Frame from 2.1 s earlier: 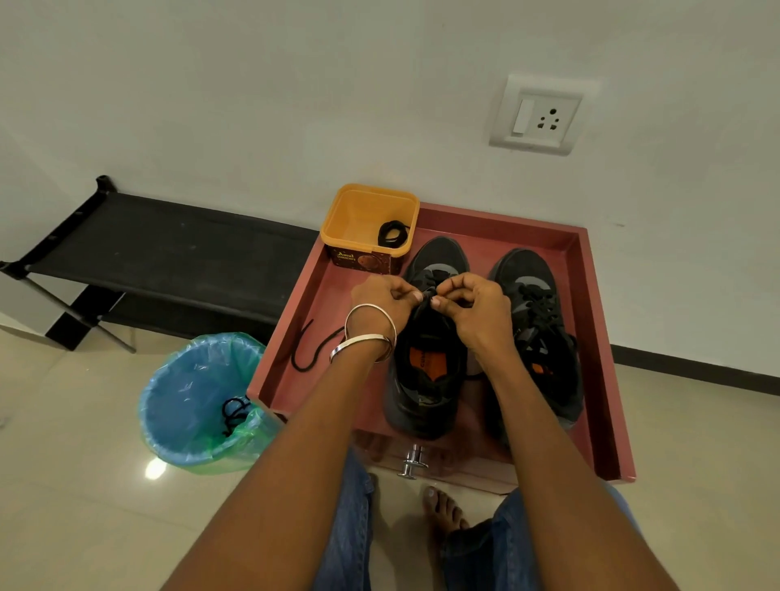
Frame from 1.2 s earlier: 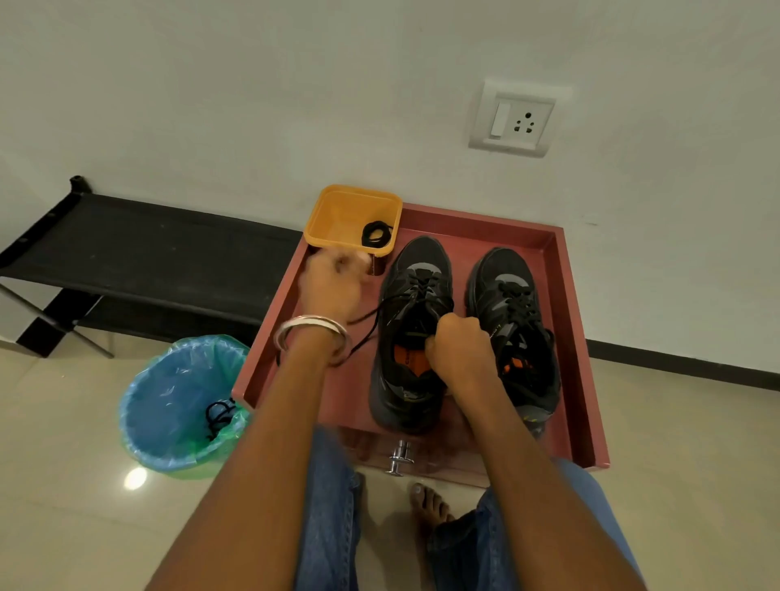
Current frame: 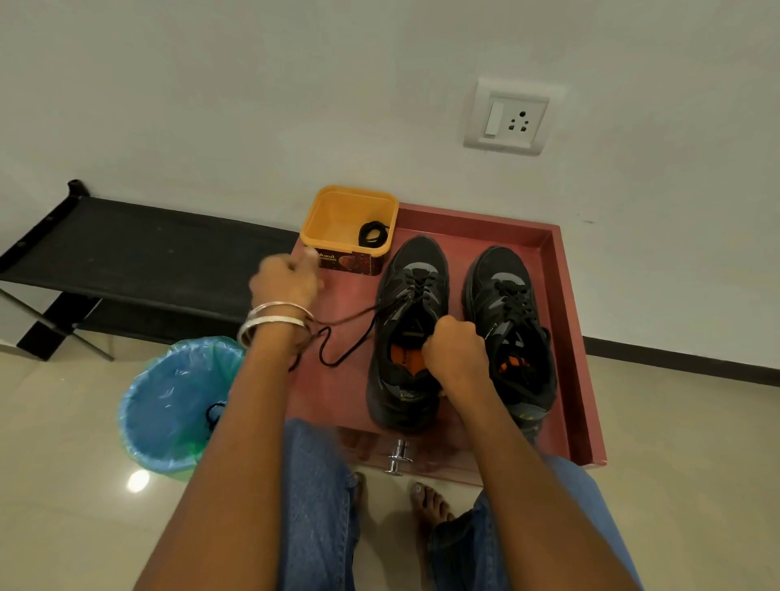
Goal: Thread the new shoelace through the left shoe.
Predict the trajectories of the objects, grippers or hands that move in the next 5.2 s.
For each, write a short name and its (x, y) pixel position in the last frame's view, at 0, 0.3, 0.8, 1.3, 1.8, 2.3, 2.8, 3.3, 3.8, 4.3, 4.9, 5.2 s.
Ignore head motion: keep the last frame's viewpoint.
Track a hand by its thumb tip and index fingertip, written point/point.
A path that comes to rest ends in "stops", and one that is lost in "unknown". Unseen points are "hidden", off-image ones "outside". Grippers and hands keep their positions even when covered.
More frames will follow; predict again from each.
black shoelace: (345, 319) (372, 318) (388, 294) (390, 290) (401, 256) (396, 231) (431, 276) (413, 283) (427, 285) (431, 309) stops
left hand: (311, 243)/(320, 276) (362, 276)/(351, 274) (378, 286)/(382, 302) (380, 281)/(376, 298) (378, 199)/(401, 205) (338, 200)/(344, 189) (416, 277)/(421, 254) (389, 278)/(389, 273) (423, 279)/(420, 278) (423, 296)/(418, 297) (428, 297)/(416, 292) (426, 296)/(419, 300)
right hand: (435, 334)/(440, 335) (434, 334)/(441, 334) (434, 336)/(440, 336) (433, 335)/(439, 335) (393, 283)/(407, 266) (454, 268)/(452, 272) (446, 261)/(440, 283) (447, 284)/(435, 282) (426, 275)/(433, 287) (433, 318)/(434, 319) (438, 318)/(433, 305) (436, 317)/(431, 305)

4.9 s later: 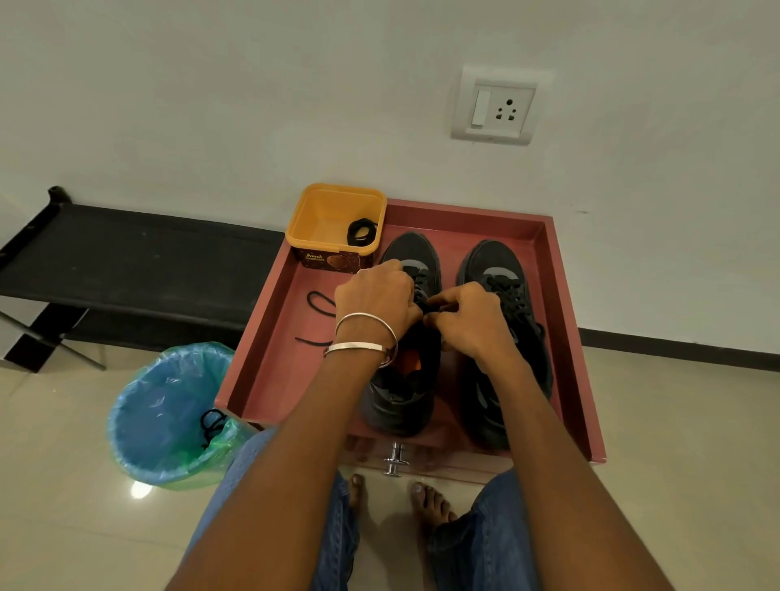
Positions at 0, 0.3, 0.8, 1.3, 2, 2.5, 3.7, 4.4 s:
black shoelace: (424, 308) (424, 308) (421, 304) (419, 302) (462, 283) (426, 301) (454, 276) (407, 304)
left hand: (417, 295)/(405, 290) (415, 295)/(409, 299) (411, 300)/(414, 310) (412, 302)/(410, 301) (401, 323)/(362, 297) (396, 320)/(362, 306) (389, 321)/(363, 304) (399, 306)/(391, 295)
right hand: (429, 316)/(424, 303) (426, 315)/(422, 303) (428, 315)/(420, 305) (422, 297)/(416, 308) (575, 238)/(560, 235) (431, 295)/(435, 309) (475, 269)/(467, 274) (418, 289)/(415, 285)

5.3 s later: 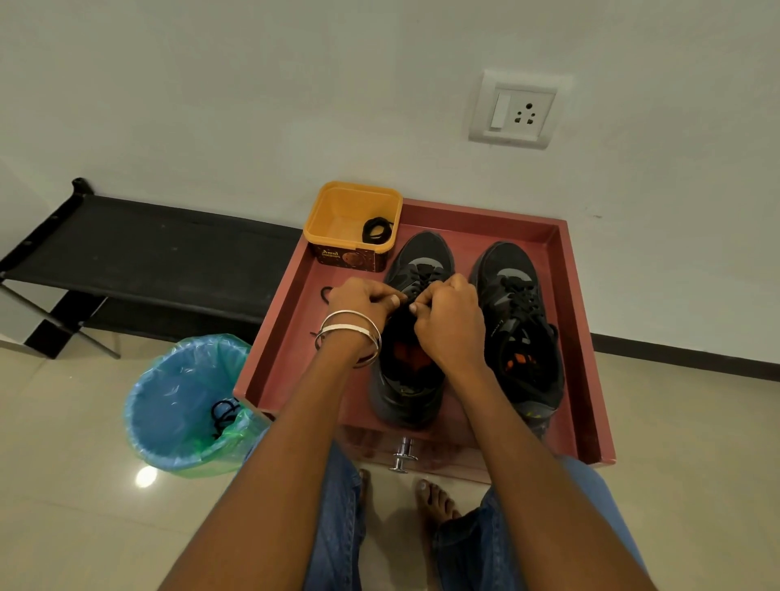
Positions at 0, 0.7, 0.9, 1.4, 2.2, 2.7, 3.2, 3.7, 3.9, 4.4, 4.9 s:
black shoelace: (409, 300) (391, 292) (349, 276) (402, 305) (395, 297) (394, 298) (405, 296) (394, 283) (395, 271) (420, 243) (422, 287)
left hand: (394, 297)/(401, 292) (359, 276)/(372, 288) (279, 252)/(289, 245) (394, 309)/(398, 306) (397, 288)/(397, 285) (385, 287)/(379, 306) (400, 295)/(404, 288) (381, 272)/(387, 280) (379, 237)/(384, 242) (384, 198)/(403, 185) (369, 279)/(361, 274)
right hand: (414, 301)/(420, 301) (424, 325)/(469, 289) (426, 322)/(456, 329) (435, 330)/(446, 331) (438, 332)/(445, 331) (434, 335)/(439, 338) (433, 336)/(439, 336) (434, 335)/(439, 335) (433, 335)/(442, 335) (412, 270)/(409, 273) (481, 277)/(468, 287)

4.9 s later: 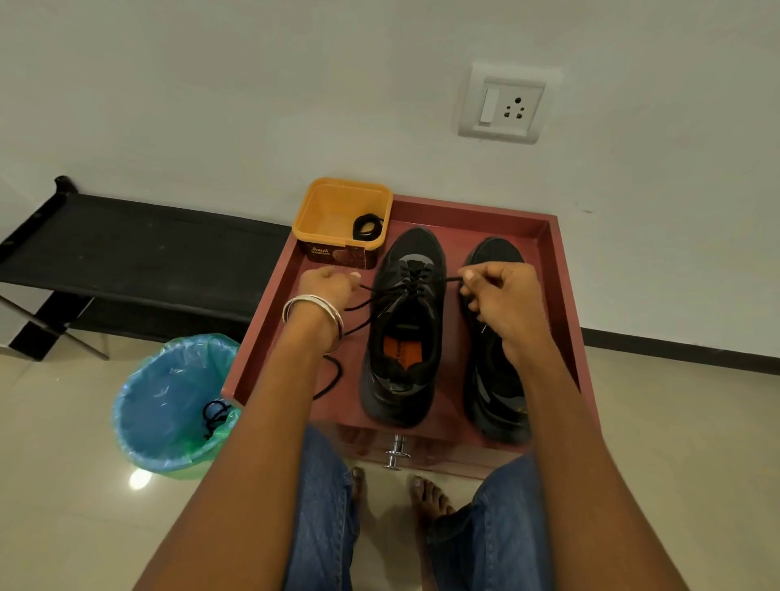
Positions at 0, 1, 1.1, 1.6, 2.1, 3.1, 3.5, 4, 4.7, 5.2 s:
black shoelace: (412, 284) (422, 285) (424, 287) (422, 305) (425, 304) (431, 300) (484, 275) (434, 307) (427, 304) (437, 311)
left hand: (358, 276)/(350, 271) (425, 286)/(426, 269) (425, 285)/(424, 281) (414, 298)/(412, 298) (416, 302)/(418, 304) (434, 311)/(409, 300) (410, 328)/(373, 286) (417, 332)/(383, 295) (416, 314)/(393, 292) (420, 315)/(395, 296)
right hand: (471, 273)/(458, 284) (433, 280)/(428, 284) (430, 280)/(426, 285) (419, 311)/(426, 300) (422, 313)/(427, 300) (438, 291)/(439, 312) (590, 234)/(567, 230) (439, 305)/(437, 309) (431, 298)/(436, 303) (441, 305)/(452, 324)

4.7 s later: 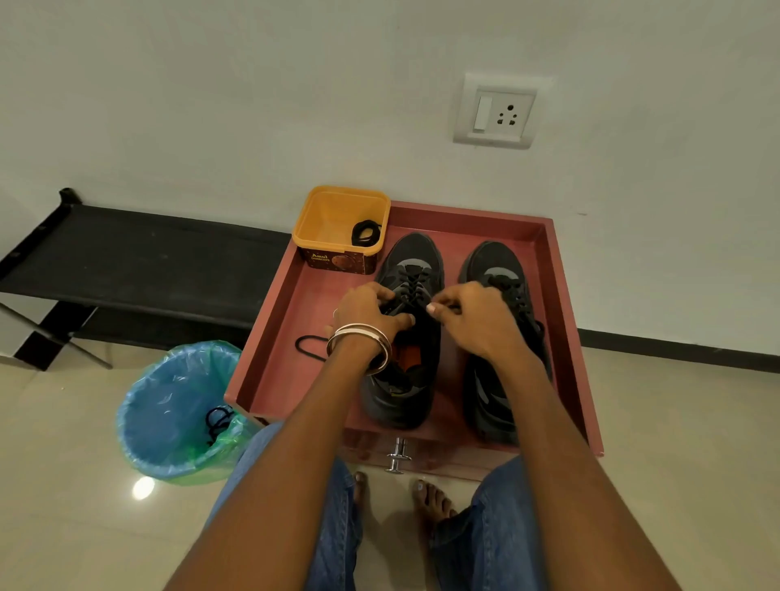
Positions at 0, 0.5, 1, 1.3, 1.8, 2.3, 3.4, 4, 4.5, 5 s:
black shoelace: (425, 307) (435, 314) (415, 293) (415, 294) (416, 291) (415, 293) (412, 292) (414, 286) stops
left hand: (414, 318)/(392, 297) (418, 318)/(393, 301) (401, 296)/(405, 290) (406, 293)/(410, 293) (396, 282)/(397, 291) (403, 286)/(404, 290) (402, 291)/(408, 287) (390, 283)/(400, 286) (399, 286)/(405, 287) (396, 285)/(405, 282)
right hand: (429, 301)/(434, 306) (439, 308)/(450, 326) (436, 289)/(426, 284) (425, 294)/(419, 292) (434, 291)/(429, 297) (427, 294)/(422, 295) (424, 286)/(417, 283) (435, 285)/(430, 291) (427, 289)/(421, 289) (427, 282)/(419, 280)

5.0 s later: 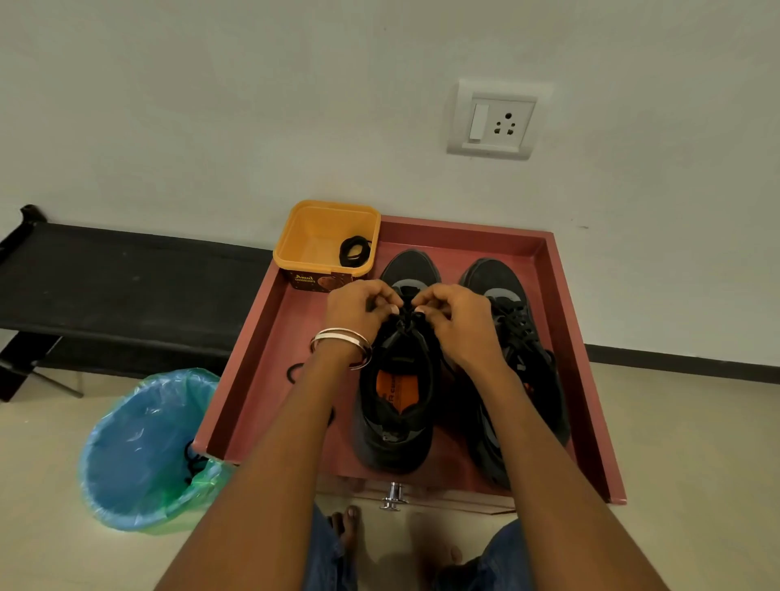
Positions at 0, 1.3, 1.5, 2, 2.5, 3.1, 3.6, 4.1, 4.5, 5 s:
black shoelace: (407, 308) (408, 306) (409, 302) (408, 304) (409, 301) (409, 299) (407, 315) (407, 315) (407, 315) (408, 328)
left hand: (388, 310)/(398, 307) (387, 303)/(395, 304) (384, 295)/(396, 294) (390, 293)/(397, 294) (386, 289)/(396, 281) (390, 286)/(397, 290) (404, 369)/(393, 302) (390, 326)/(370, 333) (402, 336)/(377, 330) (373, 334)/(372, 334)
right hand: (422, 307)/(413, 305) (424, 302)/(418, 307) (427, 295)/(418, 292) (420, 294)/(414, 293) (434, 288)/(425, 286) (427, 290)/(417, 291) (406, 352)/(415, 320) (422, 330)/(430, 346) (408, 343)/(435, 354) (441, 342)/(447, 357)

